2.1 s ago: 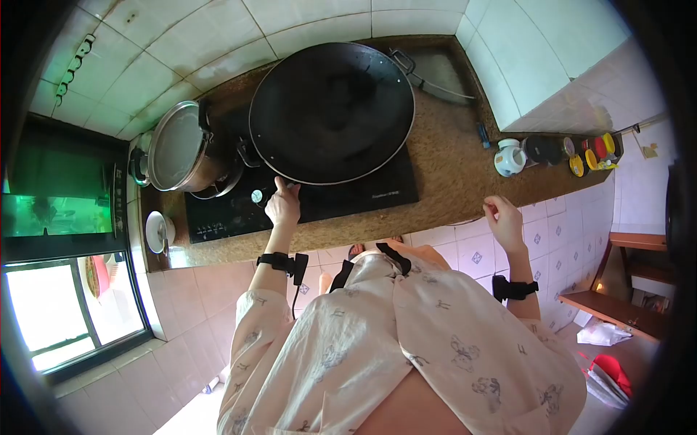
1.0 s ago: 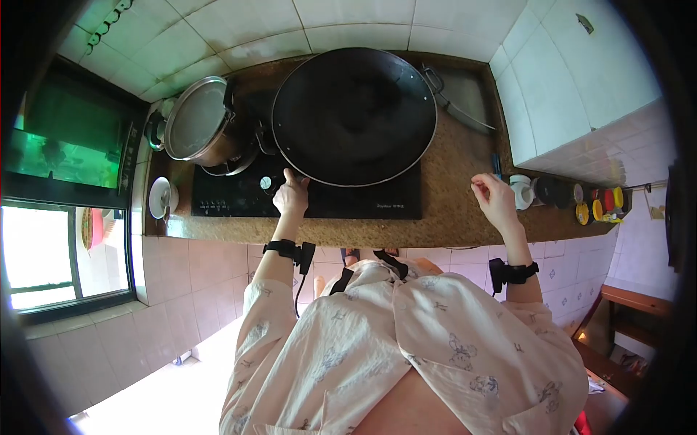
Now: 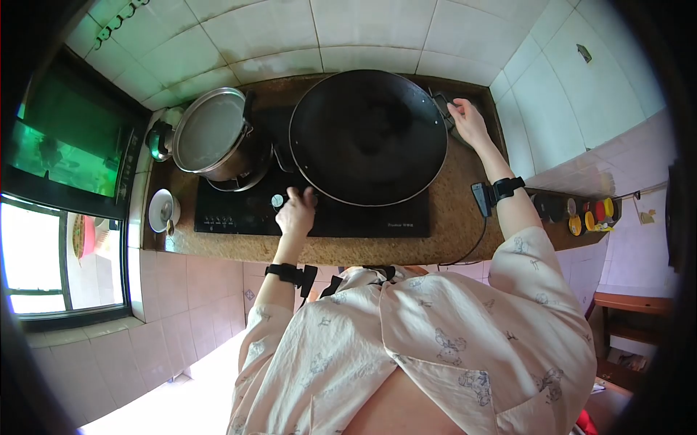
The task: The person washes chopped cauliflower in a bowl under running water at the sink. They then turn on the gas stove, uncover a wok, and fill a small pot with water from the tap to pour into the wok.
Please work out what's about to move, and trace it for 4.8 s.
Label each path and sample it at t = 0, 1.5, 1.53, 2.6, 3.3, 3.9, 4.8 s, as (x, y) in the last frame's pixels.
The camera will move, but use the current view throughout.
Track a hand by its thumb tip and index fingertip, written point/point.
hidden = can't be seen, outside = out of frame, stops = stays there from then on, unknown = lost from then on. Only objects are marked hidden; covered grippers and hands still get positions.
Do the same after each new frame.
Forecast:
black two-handled wok: (368, 137) (452, 166) (451, 169) (450, 116) (466, 124) (385, 130) (368, 129)
left hand: (310, 187)/(294, 190) (315, 189)/(332, 205) (316, 193)/(333, 209) (377, 209)/(374, 222) (380, 209)/(382, 220) (279, 159)/(294, 172) (266, 242)/(277, 239)
right hand: (448, 103)/(455, 98) (547, 83)/(545, 97) (545, 84)/(544, 98) outside outside (464, 69)/(466, 79) (456, 108)/(451, 109)

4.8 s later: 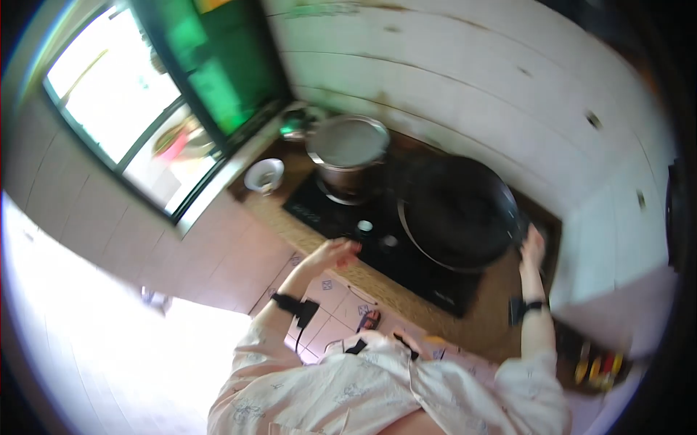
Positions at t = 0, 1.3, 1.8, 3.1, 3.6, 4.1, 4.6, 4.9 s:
small steel pot with red handle: hidden hidden (191, 103) (191, 103) (191, 103) (191, 103) (187, 103) (173, 114)
left hand: (350, 243)/(356, 248) (127, 379)/(126, 372) (106, 323)/(105, 321) (87, 134)/(87, 125) (100, 120)/(100, 113) (132, 118)/(137, 119) (151, 139)/(153, 140) (155, 132)/(158, 136)
right hand: (529, 225)/(525, 225) (137, 329)/(137, 329) (115, 283)/(114, 282) (88, 133)/(88, 127) (102, 117)/(103, 112) (181, 88)/(185, 82) (180, 82)/(184, 82) (162, 101)/(165, 97)

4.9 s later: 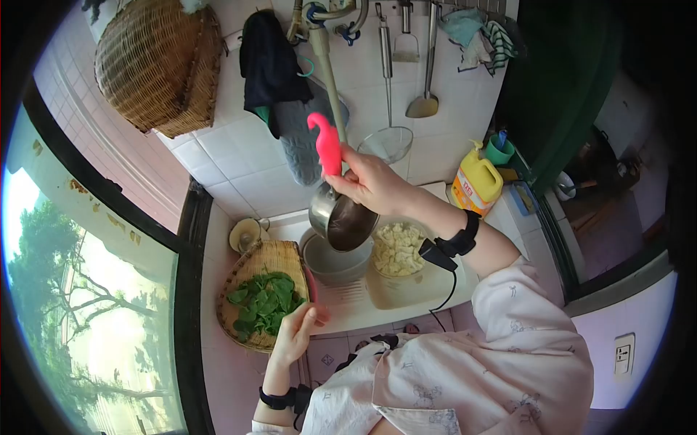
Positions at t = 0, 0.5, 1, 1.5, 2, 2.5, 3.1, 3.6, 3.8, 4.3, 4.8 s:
small steel pot with red handle: (343, 217) (418, 244) (394, 229) (387, 222) (389, 225) (392, 223) (391, 222) (391, 221) (391, 221) (390, 229) (390, 231)
left hand: (316, 309)/(325, 310) (399, 285)/(405, 287) (394, 265)/(396, 270) (400, 265)/(395, 271) (402, 267)/(398, 271) (405, 271)/(402, 273) (407, 271)/(404, 272) (407, 270)/(403, 272) (407, 270)/(402, 273) (410, 274)/(405, 277) (410, 265)/(409, 270)
right hand: (332, 178)/(330, 159) (409, 281)/(386, 270) (384, 201)/(384, 199) (391, 200)/(388, 198) (396, 197)/(393, 197) (396, 197)/(392, 197) (395, 197)/(388, 196) (394, 198)/(389, 197) (391, 197)/(386, 194) (395, 251)/(392, 263) (395, 252)/(392, 258)

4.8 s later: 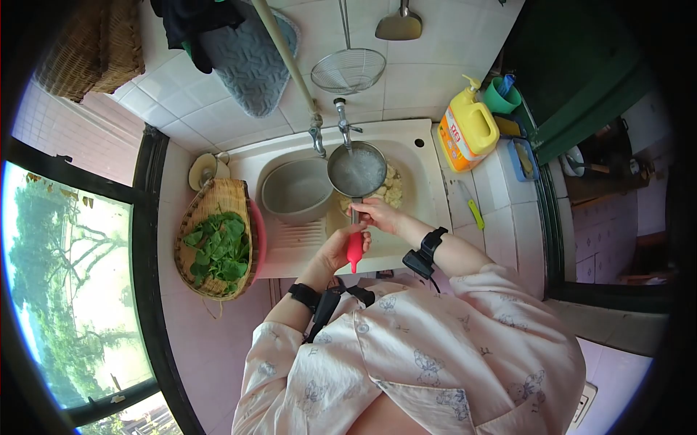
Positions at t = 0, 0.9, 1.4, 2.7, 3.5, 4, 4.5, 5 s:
small steel pot with red handle: (356, 170) (355, 171) (352, 170) (349, 169) (359, 190) (404, 285) (445, 423) outside
left hand: (365, 219)/(365, 224) (366, 213)/(360, 221) (366, 213)/(359, 220) (364, 212)/(358, 218) (355, 247)/(345, 252) (341, 328)/(334, 324) (395, 426)/(393, 423) outside
right hand: (353, 199)/(348, 206) (356, 128)/(357, 124) (359, 132)/(358, 127) (369, 130)/(363, 127) (382, 167)/(375, 139) (451, 365)/(453, 362) outside outside

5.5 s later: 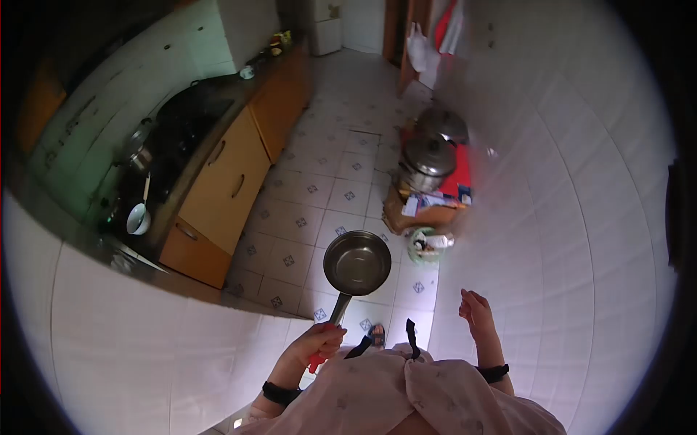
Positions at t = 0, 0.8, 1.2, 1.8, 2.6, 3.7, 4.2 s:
small steel pot with red handle: (357, 263) (227, 89) (183, 77) (178, 85) (180, 86) (177, 82) (174, 76)
left hand: (344, 327)/(332, 334) (230, 114)/(226, 117) (186, 93)/(183, 94) (181, 93)/(179, 94) (182, 91)/(182, 92) (181, 93)/(177, 93) (187, 81)/(188, 84)
right hand: (463, 285)/(467, 298) (300, 95)/(307, 96) (269, 77)/(274, 79) (238, 64)/(243, 64) (237, 64)/(241, 65) (220, 71)/(224, 71) (196, 83)/(199, 86)

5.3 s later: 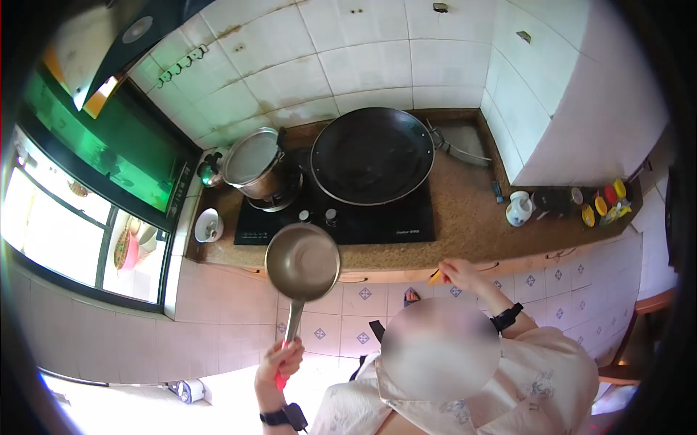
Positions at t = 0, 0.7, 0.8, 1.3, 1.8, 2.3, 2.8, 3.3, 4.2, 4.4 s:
small steel pot with red handle: (303, 262) outside outside (163, 434) (123, 369) (116, 294) (128, 245) (142, 228) stops
left hand: (293, 342)/(298, 342) outside outside outside (132, 388)/(133, 390) (118, 310)/(118, 312) (129, 255)/(129, 257) (142, 238)/(141, 240) stops
right hand: (440, 258)/(443, 272) (237, 428)/(243, 430) (224, 426)/(230, 428) (154, 410)/(159, 412) (121, 350)/(123, 354) (118, 286)/(119, 290) (126, 239)/(129, 241) (145, 217)/(149, 213) stops

